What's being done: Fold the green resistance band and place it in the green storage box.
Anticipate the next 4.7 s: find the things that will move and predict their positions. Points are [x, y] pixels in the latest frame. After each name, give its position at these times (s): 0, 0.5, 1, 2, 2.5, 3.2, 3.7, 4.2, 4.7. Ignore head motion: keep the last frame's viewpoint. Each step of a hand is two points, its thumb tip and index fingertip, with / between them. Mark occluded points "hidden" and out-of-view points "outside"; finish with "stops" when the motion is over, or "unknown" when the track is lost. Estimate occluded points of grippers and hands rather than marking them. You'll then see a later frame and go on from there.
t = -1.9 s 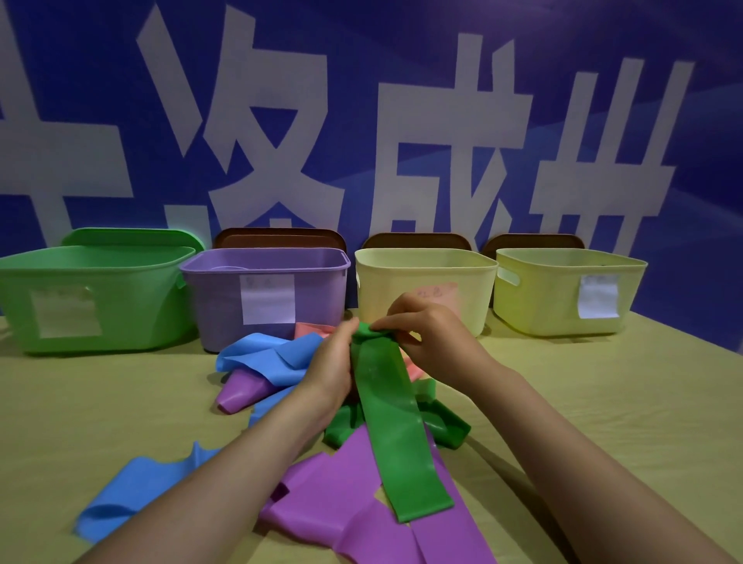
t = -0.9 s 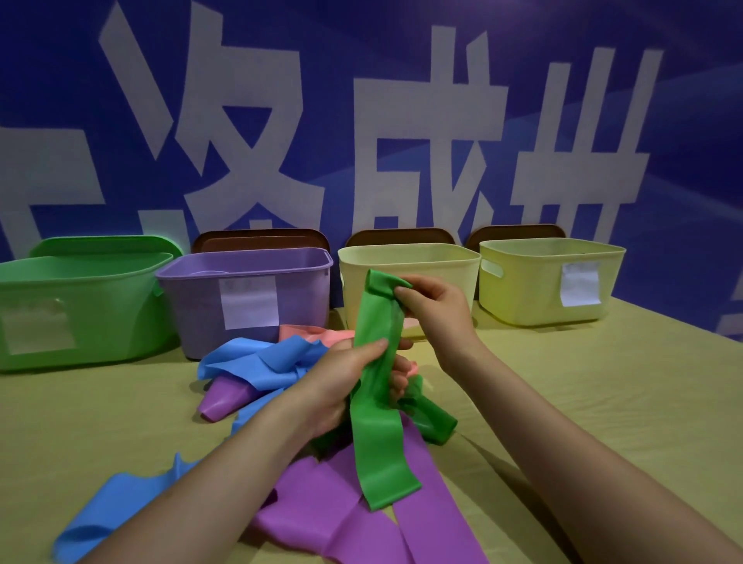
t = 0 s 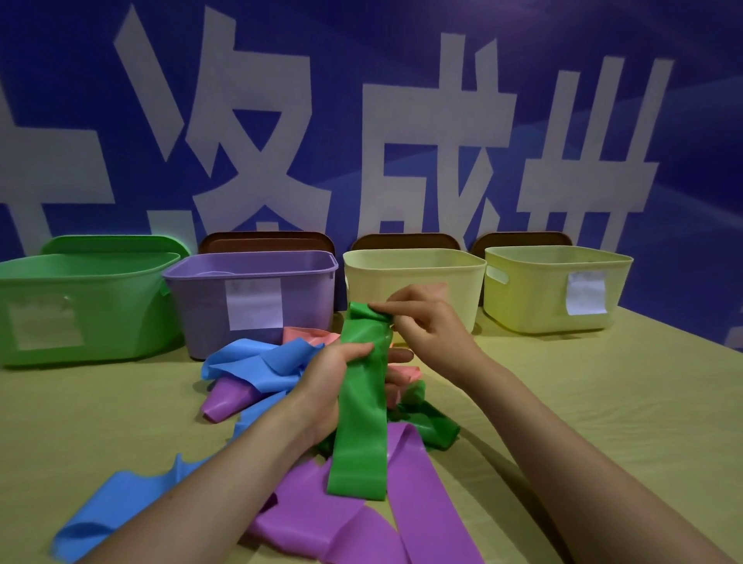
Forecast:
green resistance band: [362, 395] [364, 392] [368, 389] [365, 387] [362, 389] [356, 381] [356, 383] [359, 375] [366, 367]
left hand: [382, 345]/[413, 362] [377, 348]/[390, 339] [369, 318]/[387, 329] [370, 316]/[380, 336] [358, 326]/[371, 330] [352, 317]/[369, 322] [354, 311]/[372, 323] [357, 307]/[374, 315] [375, 328]/[382, 353]
right hand: [390, 312]/[368, 303] [386, 310]/[377, 297] [386, 311]/[376, 303] [384, 303]/[380, 305] [376, 319]/[363, 302] [370, 311]/[359, 320] [370, 311]/[361, 315] [375, 305]/[366, 307] [387, 301]/[380, 299]

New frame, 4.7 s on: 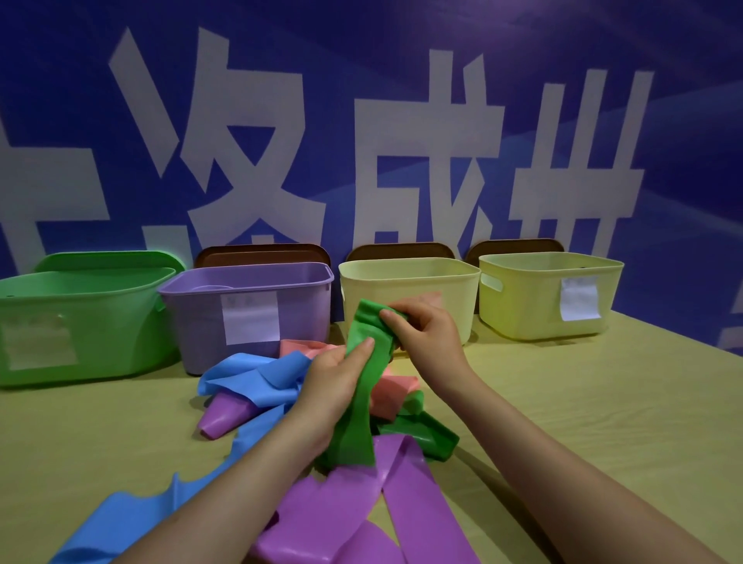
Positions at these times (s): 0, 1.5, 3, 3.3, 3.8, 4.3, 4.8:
green resistance band: [363, 378] [355, 367] [347, 359] stops
left hand: [372, 339]/[380, 364] [346, 325]/[367, 331] [348, 322]/[362, 339] [353, 326]/[365, 338] [342, 314]/[354, 337] [342, 322]/[356, 330] [345, 320]/[360, 334]
right hand: [383, 312]/[376, 310] [371, 312]/[362, 303] [360, 329]/[357, 322] [368, 328]/[361, 318] [372, 339]/[347, 317] [369, 317]/[355, 349] [357, 337]/[362, 335]

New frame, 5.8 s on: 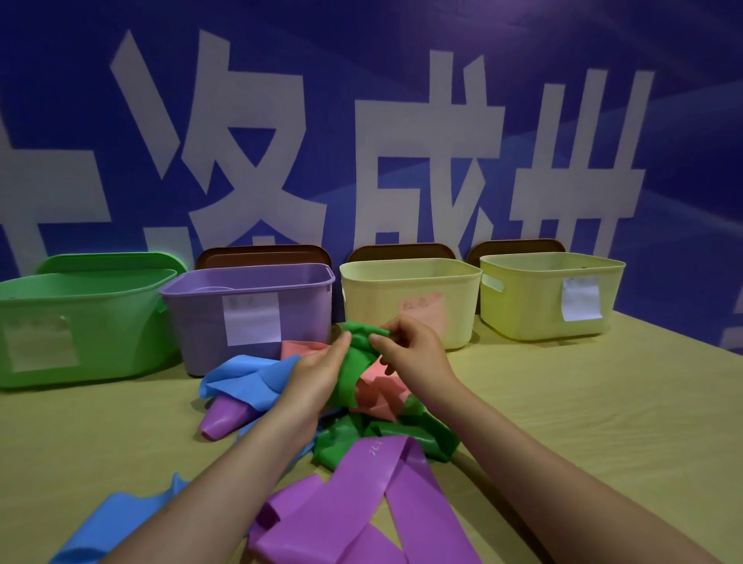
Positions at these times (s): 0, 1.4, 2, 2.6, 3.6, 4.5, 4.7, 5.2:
green resistance band: [355, 355] [353, 350] [348, 357] [352, 341] [363, 340] [371, 334] [357, 329] [346, 344]
left hand: [353, 332]/[361, 347] [346, 334]/[362, 333] [339, 322]/[356, 332] [341, 311]/[356, 342] [354, 337]/[351, 362] [364, 339]/[368, 368] [347, 332]/[356, 360] [338, 328]/[358, 347]
right hand: [372, 336]/[377, 340] [364, 321]/[355, 353] [354, 336]/[349, 349] [362, 322]/[360, 342] [378, 319]/[360, 315] [376, 331]/[373, 334] [362, 338]/[356, 324] [369, 338]/[346, 329]

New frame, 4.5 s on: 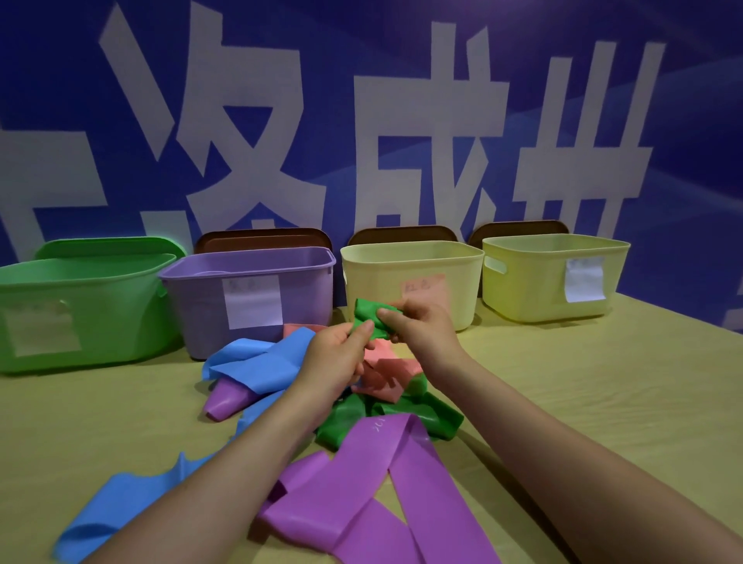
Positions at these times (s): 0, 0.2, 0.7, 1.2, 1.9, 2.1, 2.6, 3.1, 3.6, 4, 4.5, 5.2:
green resistance band: [373, 315] [359, 311] [348, 325] [360, 316] [362, 335] [367, 349] [338, 183] [142, 94] [94, 249] [100, 316] [98, 323] [101, 332]
left hand: [366, 320]/[371, 349] [349, 314]/[358, 341] [340, 310]/[360, 328] [347, 313]/[364, 326] [346, 337]/[355, 357] [358, 355]/[360, 374] [320, 201]/[329, 197] [129, 102]/[136, 96] outside [10, 275]/[30, 288] stops
right hand: [378, 312]/[375, 315] [364, 319]/[358, 305] [371, 319]/[348, 310] [365, 310]/[355, 318] [364, 326]/[366, 343] [369, 345]/[379, 358] [330, 171]/[345, 161] [146, 97]/[134, 83] [104, 249]/[99, 241] [103, 312]/[98, 321] [101, 326]/[98, 317] [107, 322]/[113, 334]

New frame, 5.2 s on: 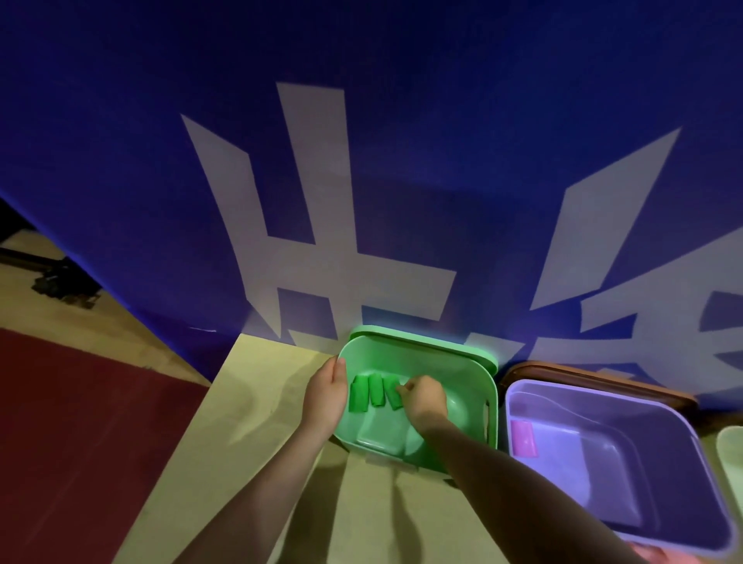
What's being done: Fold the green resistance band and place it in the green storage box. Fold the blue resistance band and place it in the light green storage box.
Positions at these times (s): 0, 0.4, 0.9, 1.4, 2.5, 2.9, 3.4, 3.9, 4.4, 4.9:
left hand: [340, 359]/[353, 369] [347, 361]/[341, 355] [516, 448]/[539, 460] outside [564, 559]/outside outside outside outside outside outside
right hand: [399, 387]/[404, 400] [407, 387]/[415, 389] [557, 473]/[543, 471] outside outside outside outside outside outside outside

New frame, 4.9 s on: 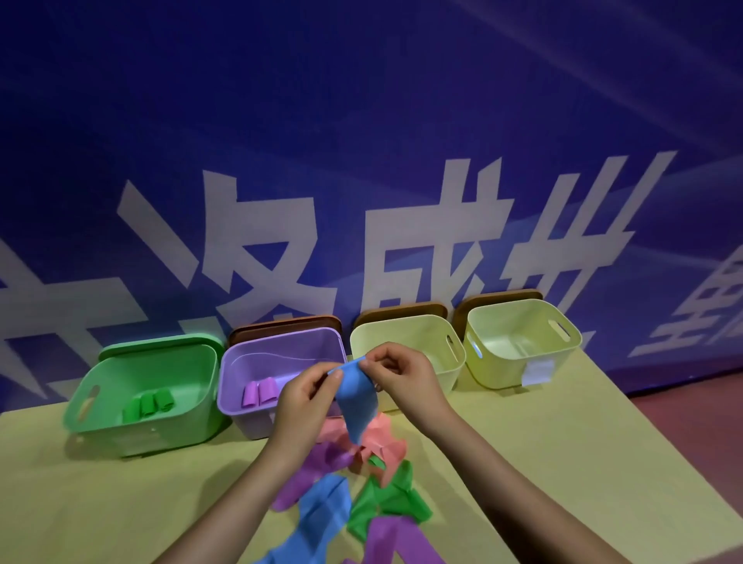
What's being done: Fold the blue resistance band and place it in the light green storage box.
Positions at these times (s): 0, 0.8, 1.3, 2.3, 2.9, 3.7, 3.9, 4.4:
blue resistance band: [356, 395] [386, 399] [393, 406] [314, 383] [337, 397] [356, 443] [357, 440] [377, 431]
left hand: [342, 371]/[348, 371] [392, 359]/[401, 359] [387, 339]/[409, 333] [241, 333]/[262, 323] [323, 331]/[340, 344] [363, 379]/[388, 406] [369, 381]/[392, 397] [392, 387]/[402, 394]
right hand: [361, 362]/[363, 369] [417, 370]/[430, 393] [393, 384]/[388, 375] [397, 430]/[402, 437] [418, 430]/[416, 437] [382, 395]/[377, 398] [381, 394]/[381, 402] [411, 372]/[408, 376]

